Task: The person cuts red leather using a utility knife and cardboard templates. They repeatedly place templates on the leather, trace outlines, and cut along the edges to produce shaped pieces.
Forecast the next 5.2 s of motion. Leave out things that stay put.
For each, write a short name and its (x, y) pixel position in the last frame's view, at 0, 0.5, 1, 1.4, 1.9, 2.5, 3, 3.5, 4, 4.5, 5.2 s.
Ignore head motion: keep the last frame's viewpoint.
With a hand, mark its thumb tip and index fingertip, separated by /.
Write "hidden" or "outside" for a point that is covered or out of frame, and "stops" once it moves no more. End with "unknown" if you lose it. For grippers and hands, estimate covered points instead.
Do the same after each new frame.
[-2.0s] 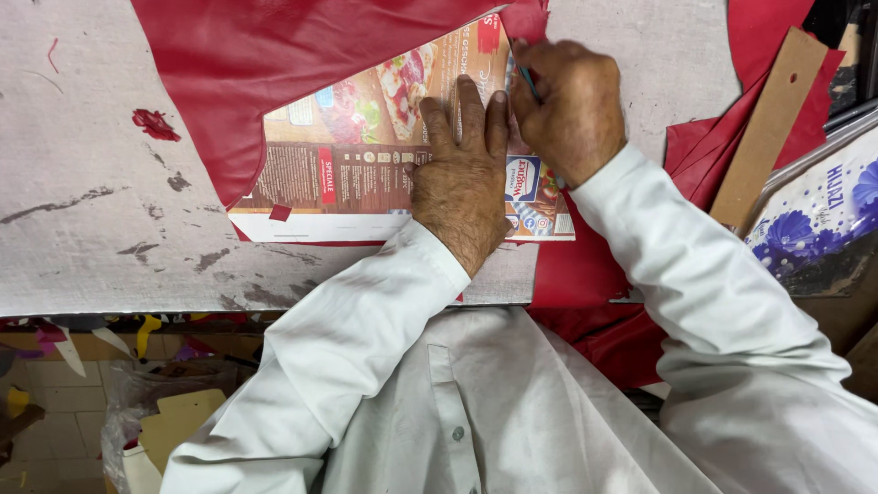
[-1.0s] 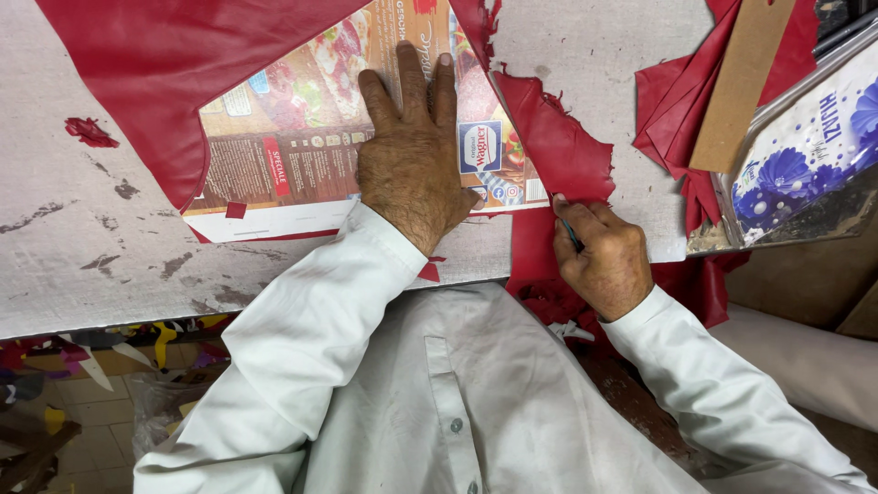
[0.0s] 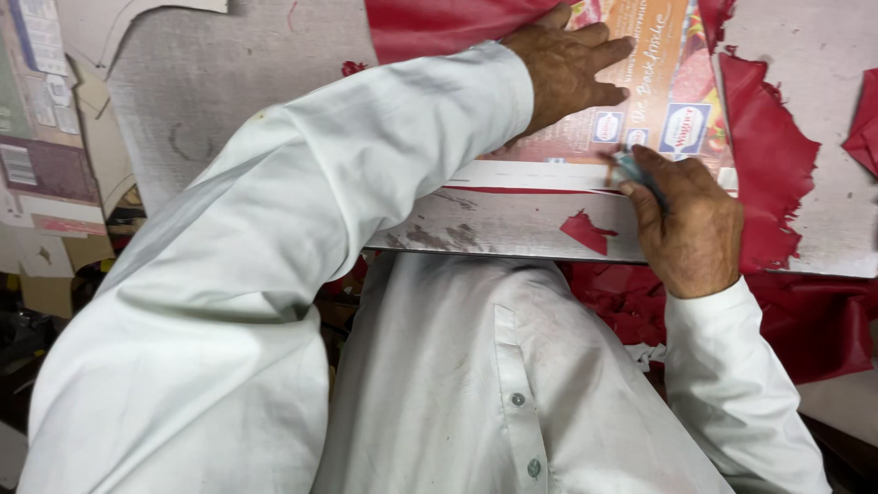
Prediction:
teal utility knife: (631, 170) (567, 182) (511, 193) (623, 196) (739, 212) (823, 216) (580, 224) (426, 195) (423, 192) (421, 196) (488, 223)
pizza-box cardboard template: (617, 103) (598, 112) (606, 117) (603, 116) (599, 118) (593, 119) (590, 105) (544, 107) (526, 107) (511, 107) (507, 106)
left hand: (545, 118)/(643, 94) (515, 127)/(627, 97) (548, 122)/(619, 104) (536, 124)/(623, 104) (504, 153)/(623, 103) (508, 137)/(620, 103) (437, 119)/(494, 93) (446, 126)/(519, 82) (467, 120)/(528, 82) (477, 112)/(528, 82) (486, 115)/(516, 94)
right hand: (625, 187)/(626, 156) (466, 207)/(434, 183) (536, 214)/(509, 182) (632, 221)/(606, 190) (708, 227)/(686, 196) (796, 228)/(774, 200) (581, 237)/(578, 214) (417, 187)/(406, 148) (419, 185)/(404, 152) (414, 185)/(398, 154) (424, 201)/(406, 167)

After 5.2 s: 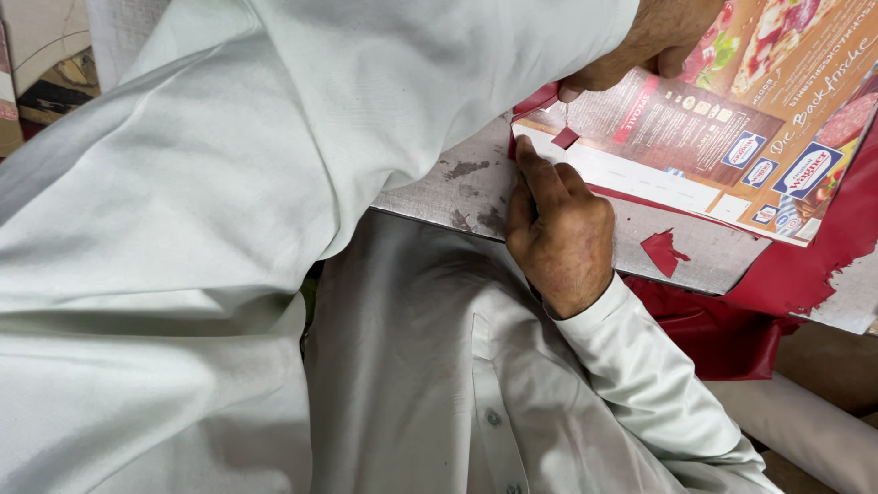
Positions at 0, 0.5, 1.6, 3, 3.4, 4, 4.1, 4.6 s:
teal utility knife: (595, 227) (638, 259) (768, 213) outside outside (839, 215) (820, 201) (802, 213)
pizza-box cardboard template: (720, 117) (753, 118) (774, 115) outside stops
red leather shaped panel: hidden hidden hidden (852, 126) outside outside (862, 141) (834, 168)
ragged red leather offcut: (830, 247) (830, 247) (830, 247) (816, 285) (849, 318) (796, 273) (774, 262) (782, 256)
left hand: (610, 94)/(654, 80) (621, 80)/(647, 65) (679, 149)/outside (602, 186)/outside outside outside outside outside
right hand: (527, 183)/(523, 139) (656, 272)/(626, 240) (756, 196)/(802, 182) outside outside (804, 214)/(789, 213) (784, 204)/(775, 206) (785, 210)/(765, 208)

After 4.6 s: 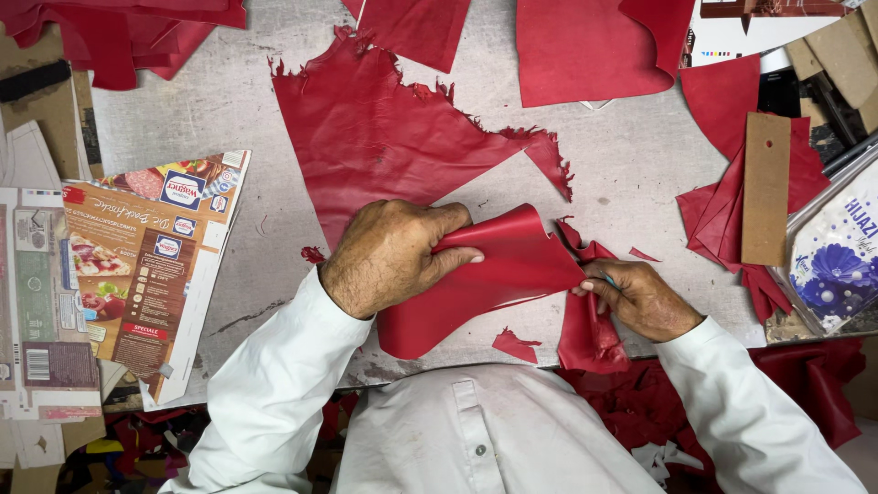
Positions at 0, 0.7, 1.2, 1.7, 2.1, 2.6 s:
teal utility knife: (601, 280) (663, 212) (535, 18) (535, 243) (562, 242) (541, 170)
red leather shaped panel: (480, 274) (494, 230) (465, 231) (458, 173) stops
red leather shaped panel: (587, 48) (587, 48) (616, 44) (456, 284) (457, 274) (458, 252)
ragged red leather offcut: (590, 318) (642, 266) (615, 205) stops
left hand: (480, 262)/(461, 233) (445, 251)/(420, 170) (382, 265)/(356, 241) (370, 297)/(387, 256) (416, 319)/(392, 279) (423, 317)/(396, 250)
right hand: (586, 283)/(578, 287) (646, 206)/(652, 198) (541, 18)/(542, 8) (533, 236)/(495, 226) (534, 257)/(549, 211) (516, 197)/(513, 166)

